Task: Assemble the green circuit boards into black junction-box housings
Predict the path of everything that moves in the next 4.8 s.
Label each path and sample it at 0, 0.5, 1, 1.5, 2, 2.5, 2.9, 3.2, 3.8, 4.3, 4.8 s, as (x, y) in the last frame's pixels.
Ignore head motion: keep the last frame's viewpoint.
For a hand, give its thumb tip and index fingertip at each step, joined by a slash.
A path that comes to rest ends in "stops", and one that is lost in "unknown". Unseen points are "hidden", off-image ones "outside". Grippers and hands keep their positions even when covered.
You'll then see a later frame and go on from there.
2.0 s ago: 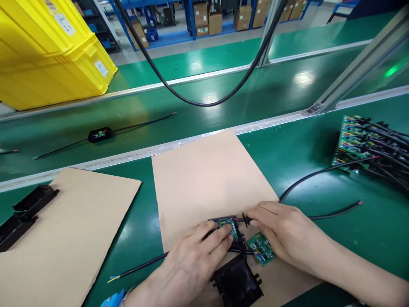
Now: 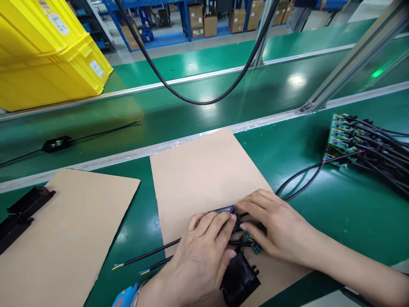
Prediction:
black housing with wired circuit board: (225, 217) (228, 223) (216, 225) (215, 221) (226, 223) (227, 216) (187, 143) (118, 132) stops
green circuit board with cables: (254, 243) (254, 243) (254, 243) (254, 243) (254, 243) (254, 243) (254, 243) (254, 243) (234, 218) (234, 229) (234, 253)
black junction-box housing: (240, 278) (240, 278) (240, 278) (240, 278) (240, 278) (240, 278) (240, 278) (240, 278) (240, 278) (234, 259) (234, 253)
left hand: (229, 246)/(237, 218) (212, 230)/(224, 209) (202, 228)/(205, 231) (202, 227)/(207, 229) (208, 237)/(210, 218) (205, 233)/(203, 214) (156, 151)/(154, 154) (187, 156)/(188, 148) (223, 233)/(224, 234) (238, 286)/(227, 230) (212, 267)/(220, 249)
right hand: (246, 222)/(236, 213) (249, 212)/(241, 219) (222, 231)/(216, 225) (212, 247)/(211, 237) (232, 221)/(227, 222) (247, 217)/(234, 205) (258, 132)/(256, 132) (246, 169)/(244, 167) (249, 205)/(252, 209) (252, 220)/(246, 225) (246, 238)/(251, 246)

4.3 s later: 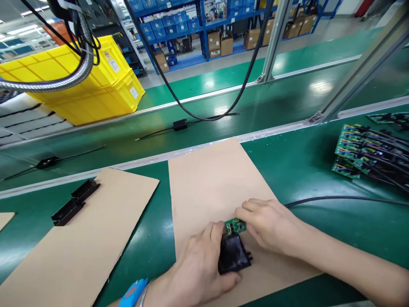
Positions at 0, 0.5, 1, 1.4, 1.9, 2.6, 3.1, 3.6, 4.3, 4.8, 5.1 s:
green circuit board with cables: (234, 226) (231, 244) (228, 240) (227, 244) (226, 242) (227, 236) (234, 233) (241, 237) (240, 233) (239, 233) (237, 233)
black junction-box housing: (233, 254) (232, 246) (230, 244) (229, 246) (227, 245) (227, 241) (234, 235) (242, 239) (241, 235) stops
left hand: (235, 279)/(229, 227) (212, 254)/(219, 240) (224, 259)/(223, 230) (224, 258)/(223, 231) (207, 242)/(213, 247) (206, 244)/(213, 247) (220, 257)/(226, 246) (230, 251)/(241, 243) (227, 252)/(240, 243) (226, 256)/(239, 244) (229, 258)/(238, 246)
right hand: (251, 219)/(245, 224) (244, 234)/(247, 242) (235, 240)/(237, 243) (238, 237)/(233, 241) (232, 238)/(232, 241) (224, 242)/(227, 232) (231, 253)/(232, 226) (246, 250)/(231, 228) (263, 225)/(267, 235) (254, 225)/(261, 241) (253, 227)/(260, 239)

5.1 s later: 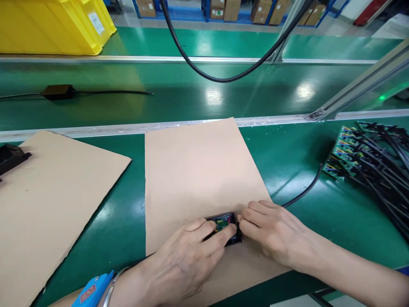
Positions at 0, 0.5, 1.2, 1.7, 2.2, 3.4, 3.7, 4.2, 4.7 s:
green circuit board with cables: (223, 227) (223, 227) (223, 226) (224, 227) (220, 222) (105, 103) stops
black junction-box housing: (224, 229) (224, 230) (224, 229) (225, 229) (220, 224) (105, 105) stops
left hand: (214, 258)/(225, 243) (209, 257)/(225, 242) (211, 258)/(226, 242) (212, 259)/(229, 242) (219, 261)/(236, 238) (163, 108)/(158, 96) (126, 225)/(125, 202) outside outside
right hand: (246, 226)/(251, 238) (249, 223)/(241, 226) (249, 235)/(243, 234) (252, 228)/(239, 222) (249, 231)/(242, 235) unknown

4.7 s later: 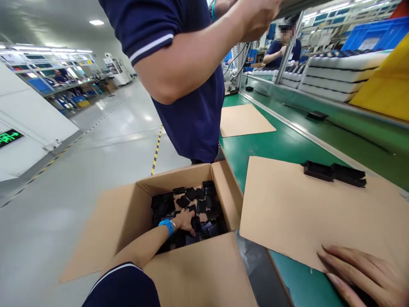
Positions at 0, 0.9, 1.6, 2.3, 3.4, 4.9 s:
left hand: (194, 222)/(193, 216) (194, 214)/(193, 209) outside unknown

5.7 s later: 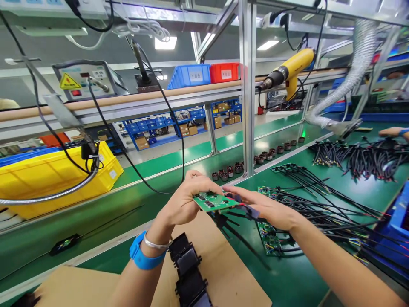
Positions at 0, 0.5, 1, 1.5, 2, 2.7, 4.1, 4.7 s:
green circuit board with cables: (206, 198) (182, 182) (186, 215) (199, 231) (207, 237) (217, 246) (169, 245) (174, 254)
green circuit board with cables: (215, 201) (194, 181) (202, 256) (214, 266) (210, 256) (220, 271) (210, 286) (210, 286)
green circuit board with cables: (222, 204) (200, 183) (209, 285) (221, 290) (218, 286) outside (212, 298) (212, 298)
left hand: (217, 194)/(224, 199) (216, 205)/(211, 183) (184, 306)/(189, 280) (205, 292)/(207, 286) (203, 293)/(203, 294) (207, 306)/outside (171, 251)/(167, 253) (170, 264)/(173, 249)
right hand: (240, 207)/(223, 189) (217, 199)/(214, 181) (239, 224)/(231, 209) (201, 246)/(203, 244) unknown

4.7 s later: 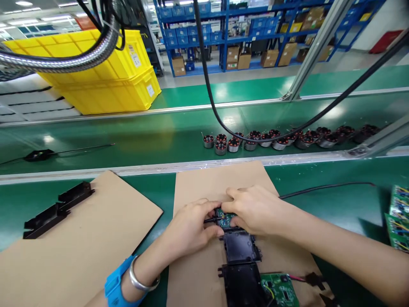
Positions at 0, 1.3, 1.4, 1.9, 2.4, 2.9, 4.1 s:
black junction-box housing: (228, 221) (229, 218) (229, 218) (233, 219) (229, 220) (232, 221) (235, 216)
green circuit board with cables: (225, 219) (227, 217) (228, 215) (232, 220) (227, 220) (229, 220) (236, 217)
left hand: (221, 232)/(224, 213) (208, 220)/(213, 228) (209, 219)/(216, 221) (210, 219)/(216, 218) (208, 216)/(216, 218) (211, 218)/(218, 214) (219, 237)/(232, 237)
right hand: (233, 219)/(227, 212) (232, 224)/(230, 215) (226, 223)/(224, 210) (221, 218)/(222, 207) (224, 219)/(221, 215) (235, 220)/(224, 212) (251, 211)/(253, 219)

